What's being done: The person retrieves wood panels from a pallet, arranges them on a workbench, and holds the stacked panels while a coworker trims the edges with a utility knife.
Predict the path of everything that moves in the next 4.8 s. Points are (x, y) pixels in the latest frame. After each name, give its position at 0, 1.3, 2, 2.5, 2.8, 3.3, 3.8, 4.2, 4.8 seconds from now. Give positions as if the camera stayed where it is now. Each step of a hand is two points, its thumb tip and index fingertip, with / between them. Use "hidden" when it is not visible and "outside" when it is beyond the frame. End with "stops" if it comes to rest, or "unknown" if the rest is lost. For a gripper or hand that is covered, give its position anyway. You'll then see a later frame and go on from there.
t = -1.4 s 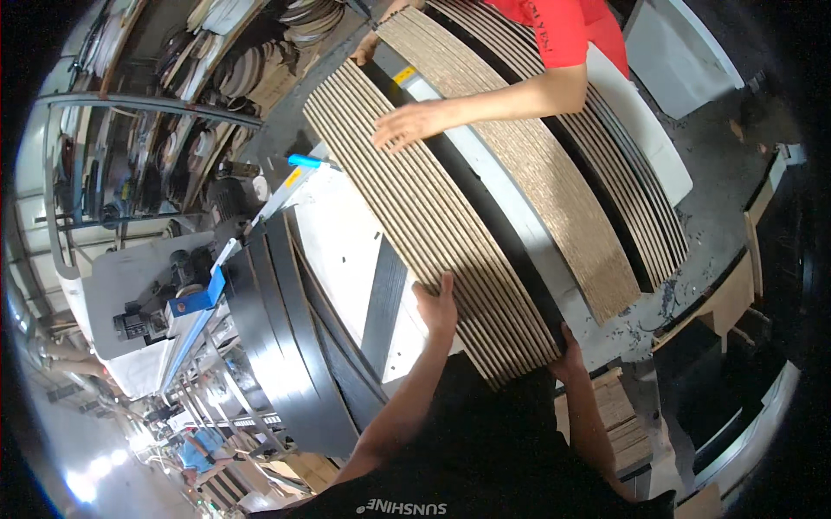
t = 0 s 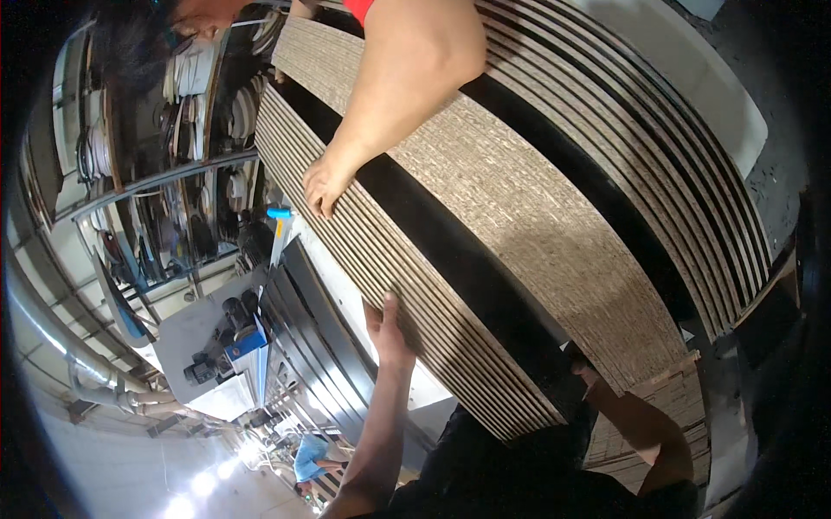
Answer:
stack of black-faced wood panels: (403, 279) (405, 247) (410, 218) (410, 247) (421, 254) (427, 242) (426, 236) (412, 245) (433, 222)
left hand: (388, 297)/(381, 287) (410, 297)/(438, 282) (425, 290)/(424, 300) (433, 390)/(443, 363) (438, 375)/(451, 360) (446, 359)/(460, 338) (434, 348)/(447, 332) (431, 348)/(433, 335) (473, 319)/(459, 293)
right hand: (563, 365)/(547, 360) (503, 461)/(532, 394) (514, 447)/(546, 379) (534, 370)/(530, 363) (534, 368)/(531, 366) (556, 369)/(561, 359) (570, 369)/(577, 339) (557, 377)/(543, 364) (583, 393)/(628, 361)

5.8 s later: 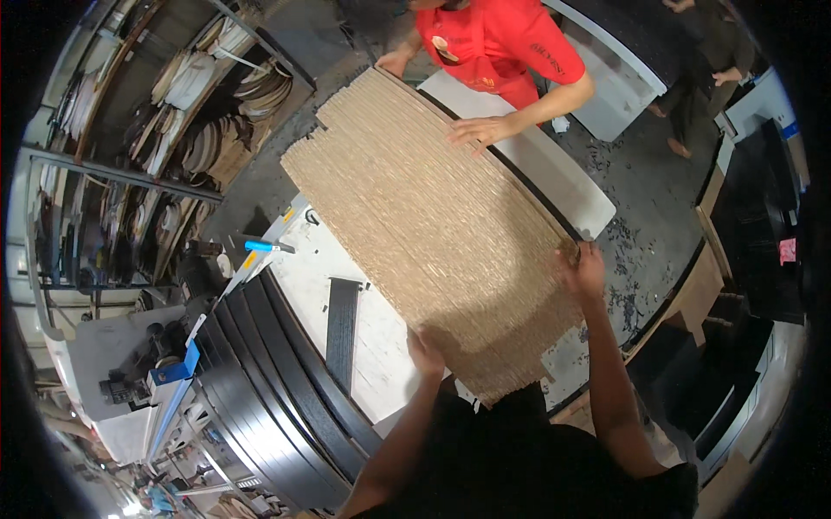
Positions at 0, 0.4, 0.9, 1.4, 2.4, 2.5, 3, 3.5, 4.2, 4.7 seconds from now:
stack of black-faced wood panels: (428, 227) (435, 227) (433, 239) (439, 233) (414, 230) (414, 230) (414, 230) (414, 230) (414, 230) (450, 260)
blue-handled utility knife: (266, 247) (266, 247) (266, 247) (266, 247) (266, 247) (266, 247) (276, 285) (517, 193) (514, 162) (514, 162)
row of long black panels: (273, 396) (273, 396) (273, 396) (273, 396) (278, 410) (276, 410) (274, 400) (278, 402) (297, 404) (297, 404)
left hand: (419, 327)/(416, 318) (421, 324)/(418, 319) (423, 327)/(414, 322) (422, 361)/(391, 352) (332, 454)/(308, 461) (337, 463)/(315, 468) (350, 474)/(334, 474) (331, 440)/(312, 430) (425, 394)/(403, 373) (430, 357)/(430, 340)
right hand: (559, 253)/(579, 243) (556, 254)/(577, 242) (553, 255)/(583, 240) (556, 252)/(580, 230) (331, 336)/(338, 330) (305, 284)/(309, 275) (301, 307)/(309, 304) (529, 223)/(532, 224) (637, 342)/(640, 322) (559, 342)/(529, 327)

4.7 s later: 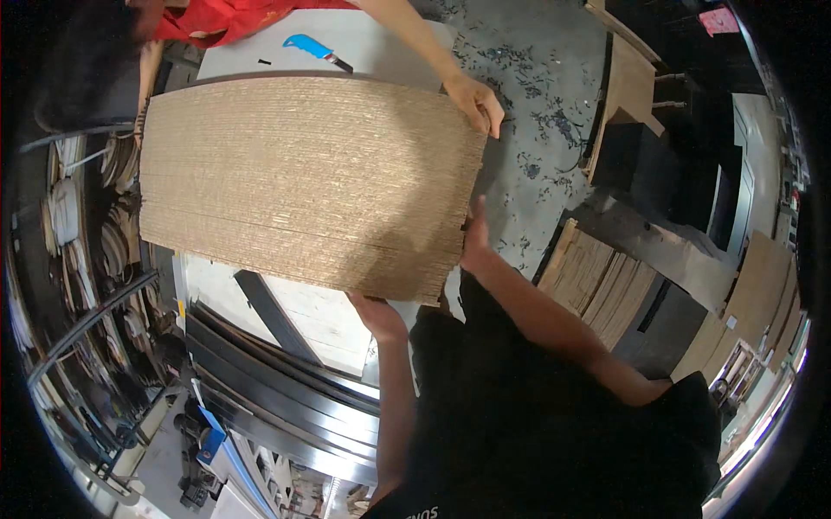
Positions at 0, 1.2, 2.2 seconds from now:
stack of black-faced wood panels: (312, 182) (289, 187) (308, 177)
left hand: (351, 286)/(350, 267) (363, 273)/(360, 278) (357, 277)/(348, 270)
right hand: (483, 191)/(446, 194) (469, 211)/(434, 220) (514, 123)/(484, 119)

